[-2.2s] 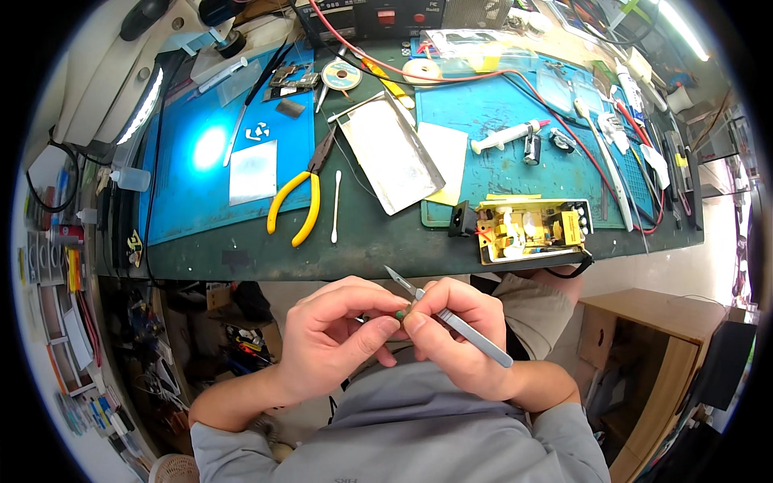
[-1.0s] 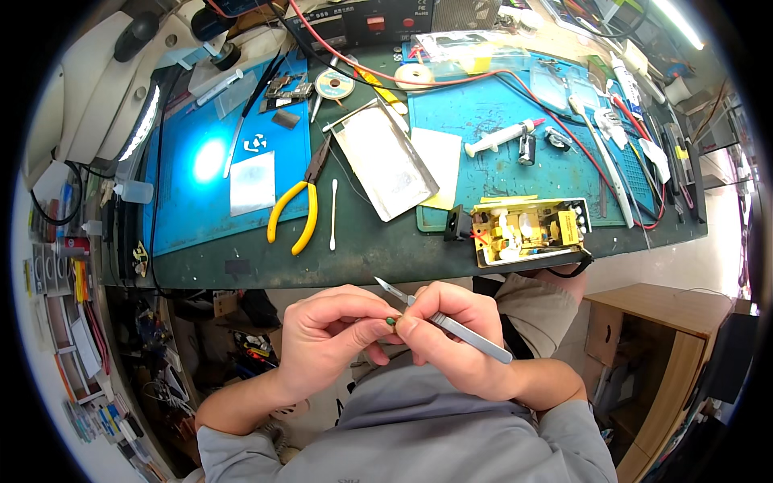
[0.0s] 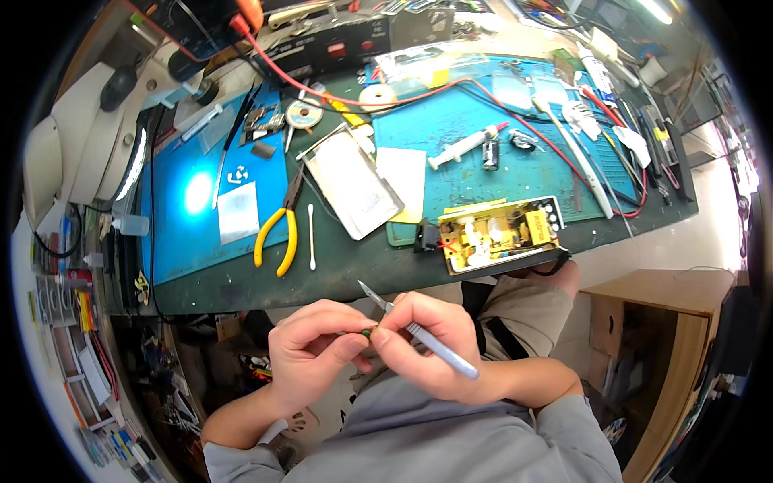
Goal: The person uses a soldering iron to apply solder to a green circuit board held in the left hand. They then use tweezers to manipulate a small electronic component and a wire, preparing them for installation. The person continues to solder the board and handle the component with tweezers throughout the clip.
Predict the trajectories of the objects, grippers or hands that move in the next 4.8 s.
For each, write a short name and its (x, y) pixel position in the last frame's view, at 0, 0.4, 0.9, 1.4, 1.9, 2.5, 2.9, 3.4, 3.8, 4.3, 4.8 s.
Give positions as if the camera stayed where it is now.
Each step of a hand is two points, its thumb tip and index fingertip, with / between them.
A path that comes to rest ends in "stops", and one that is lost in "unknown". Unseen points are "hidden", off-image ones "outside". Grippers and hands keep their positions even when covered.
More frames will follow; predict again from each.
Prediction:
metal scalpel: (418, 331) (479, 323) (614, 240) (607, 217) (611, 217) (605, 222) (601, 226) (594, 210) stops
small green electronic component: (366, 332) (390, 297) (422, 208) (443, 146) (442, 142) (439, 136) hidden hidden hidden hidden hidden
left hand: (361, 340)/(369, 325) (365, 298)/(376, 287) (420, 134)/(421, 129) (426, 149)/(428, 141) (429, 153)/(434, 140) (420, 133)/(426, 119) (485, 296)/(500, 233) (471, 254)/(477, 229) (481, 215)/(471, 233) (484, 207)/(474, 239) (479, 207)/(477, 235)
right hand: (376, 335)/(385, 337) (439, 318)/(448, 311) (595, 225)/(596, 217) (592, 206)/(600, 193) (598, 203)/(606, 188) (590, 202)/(604, 191) (585, 197)/(596, 185) stops

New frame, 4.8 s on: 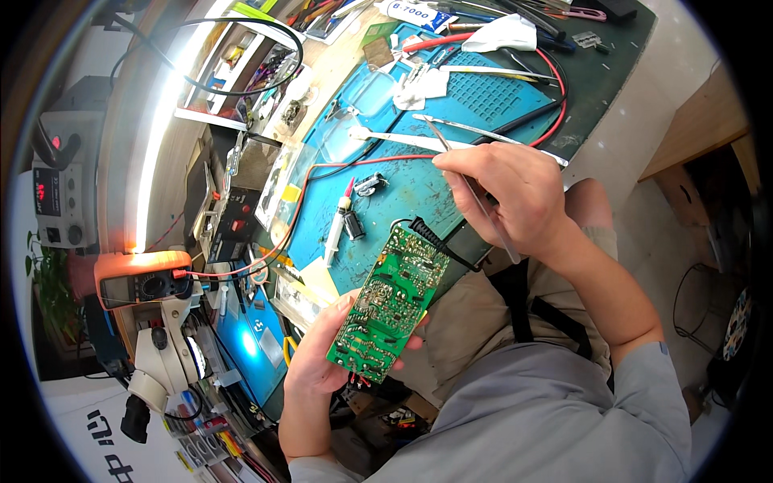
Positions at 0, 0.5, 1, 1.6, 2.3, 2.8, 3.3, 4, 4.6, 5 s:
metal scalpel: (473, 193) (473, 193) (473, 191) (475, 190) (474, 189) (482, 191) (499, 187) (509, 181) stops
green and yellow circuit board: (390, 303) (389, 303) (389, 303) (392, 305) (392, 309) (393, 278) (384, 287) stops
left hand: (342, 296)/(396, 289) (344, 296)/(398, 290) (346, 297)/(399, 291) (349, 298)/(402, 295) (352, 312)/(388, 299) (389, 314)/(386, 286) (337, 299)/(311, 282) (283, 298)/(288, 292) (277, 290)/(257, 272) (280, 292)/(261, 274)
right hand: (457, 174)/(448, 162) (455, 172)/(448, 162) (455, 173)/(449, 161) (457, 170)/(449, 160) (458, 173)/(451, 163) (462, 173)/(452, 164) (476, 166)/(465, 155) (493, 162)/(484, 149) stops

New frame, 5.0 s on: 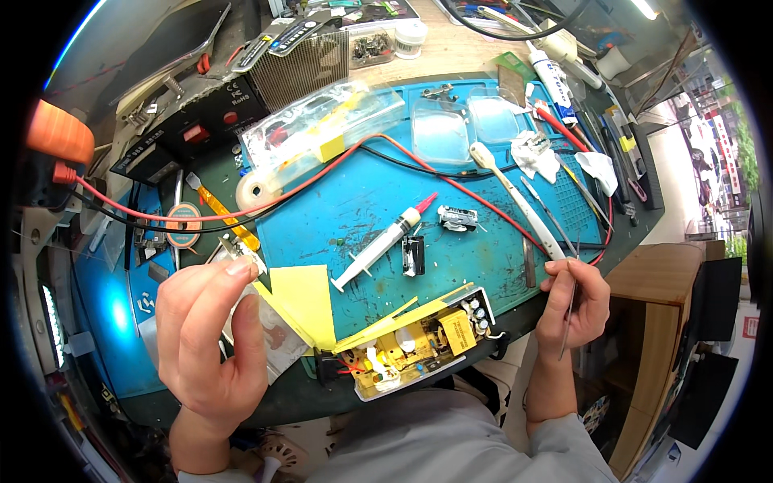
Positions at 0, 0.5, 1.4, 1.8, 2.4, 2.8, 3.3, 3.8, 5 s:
metal scalpel: (571, 296) (571, 293) (568, 283) (566, 282) (560, 284) (555, 289) (551, 288) (549, 287) hidden
green and yellow circuit board: (418, 344) (418, 344) (417, 342) (418, 341) (420, 334) (427, 334) (429, 360) stops
left hand: (242, 296)/(239, 264) (382, 411)/(366, 351) (382, 401)/(384, 350) (382, 402)/(386, 350) (398, 377)/(404, 345) (410, 378)/(404, 350) (409, 379)/(400, 337) (403, 368)/(407, 324) (405, 363)/(417, 331)
right hand: (561, 269)/(572, 259) (559, 268)/(568, 258) (553, 266)/(562, 248) (551, 266)/(564, 250) (543, 263)/(556, 253) (543, 264)/(559, 257) stops

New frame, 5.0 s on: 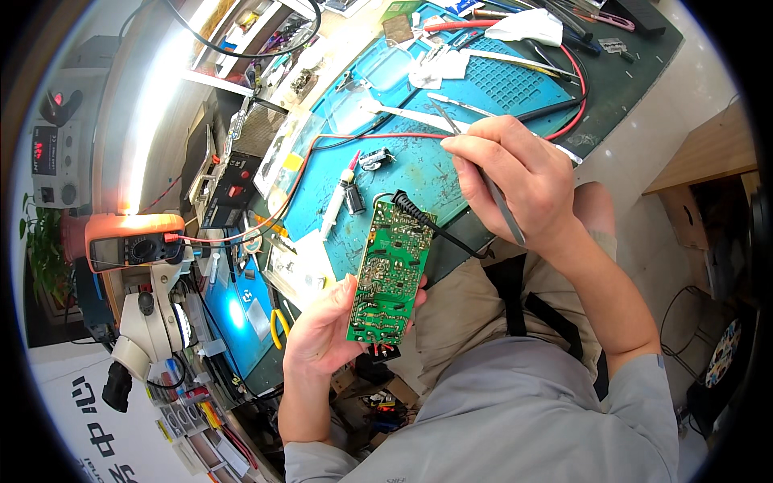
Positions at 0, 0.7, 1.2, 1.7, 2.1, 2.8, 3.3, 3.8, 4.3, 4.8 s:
metal scalpel: hidden (485, 176) (489, 173) (503, 169) (507, 166) (515, 165) (509, 162) (470, 154) (473, 106) (473, 106)
green and yellow circuit board: (390, 274) (380, 268) (373, 264) (378, 269) stops

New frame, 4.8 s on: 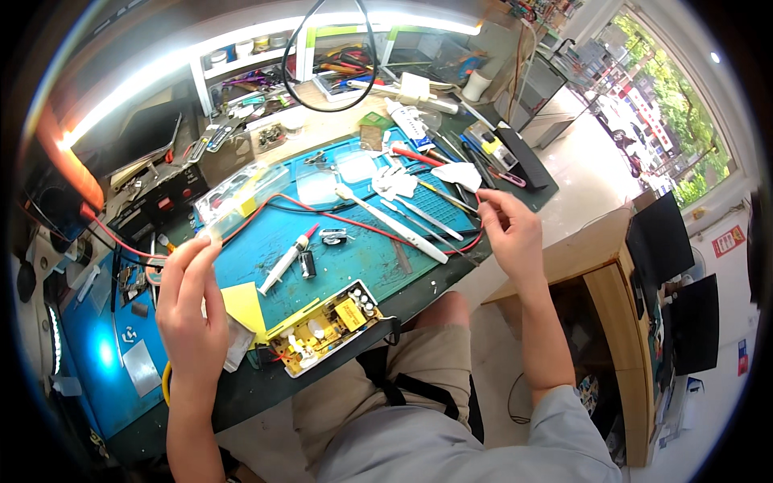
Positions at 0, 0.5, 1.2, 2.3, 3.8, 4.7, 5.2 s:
metal tweezers with yellow band: (451, 199) (448, 198) (395, 363) (384, 362) (384, 361) (398, 352) (449, 320)
left hand: (206, 273)/(214, 245) (328, 371)/(305, 287) (329, 372)/(309, 316) (328, 376)/(309, 318) unknown
right hand: (481, 207)/(480, 198) (461, 208)/(461, 197) (378, 366)/(378, 350) (366, 361)/(364, 347) (362, 357)/(360, 343) (372, 356)/(372, 340) (429, 323)/(431, 309)

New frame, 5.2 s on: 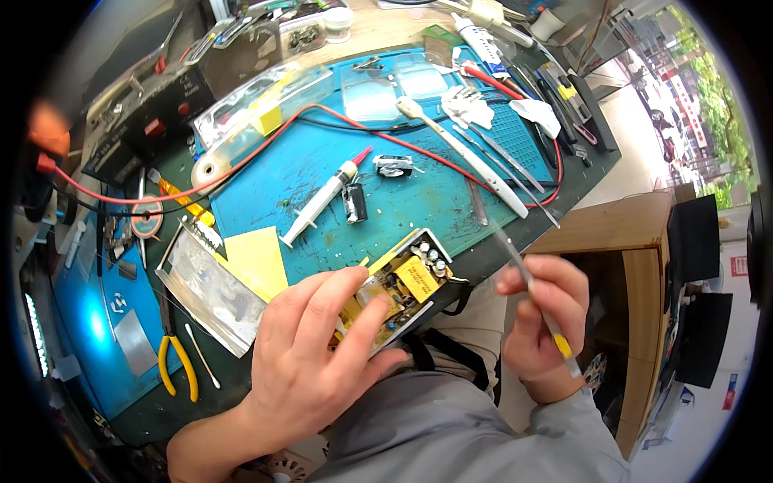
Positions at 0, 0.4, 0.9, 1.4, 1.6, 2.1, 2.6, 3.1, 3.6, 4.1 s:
green and yellow circuit board: (386, 295) (382, 288) (380, 336) (343, 332) (333, 311) (337, 304) (335, 289) (348, 302) (346, 310) (342, 310)
metal tweezers with yellow band: (536, 298) (509, 169) (518, 153) stops
blue and yellow soldering iron: hidden hidden hidden hidden hidden hidden hidden hidden (532, 379) (494, 377)
left hand: (378, 351)/(380, 299) (376, 337)/(383, 297) (347, 298)/(373, 298) (319, 292)/(338, 266) (300, 265)/(330, 251) (324, 262)/(358, 229) (340, 279)/(376, 243) (339, 283)/(376, 240) (326, 278)/(370, 245) (330, 286)/(367, 250)
right hand: (515, 300)/(523, 283) (530, 185)/(530, 151) (423, 319)/(432, 270) (411, 326)/(416, 272) (405, 317)/(405, 250) (407, 317)/(382, 237) unknown

